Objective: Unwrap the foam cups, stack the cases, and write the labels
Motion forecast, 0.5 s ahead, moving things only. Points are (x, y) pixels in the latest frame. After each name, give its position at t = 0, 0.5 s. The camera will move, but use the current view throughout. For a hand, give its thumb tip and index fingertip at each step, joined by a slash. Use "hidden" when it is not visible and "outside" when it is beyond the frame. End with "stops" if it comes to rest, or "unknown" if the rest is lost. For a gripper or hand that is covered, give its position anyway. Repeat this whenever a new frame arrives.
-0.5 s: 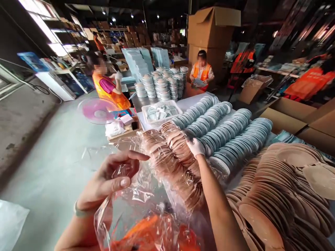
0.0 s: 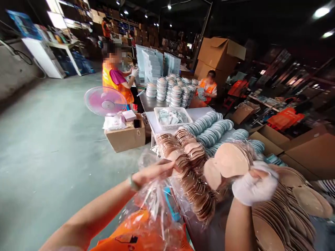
crumpled clear plastic wrap: (156, 202) (191, 247)
left hand: (180, 162)/(182, 174) (222, 202)/(222, 202)

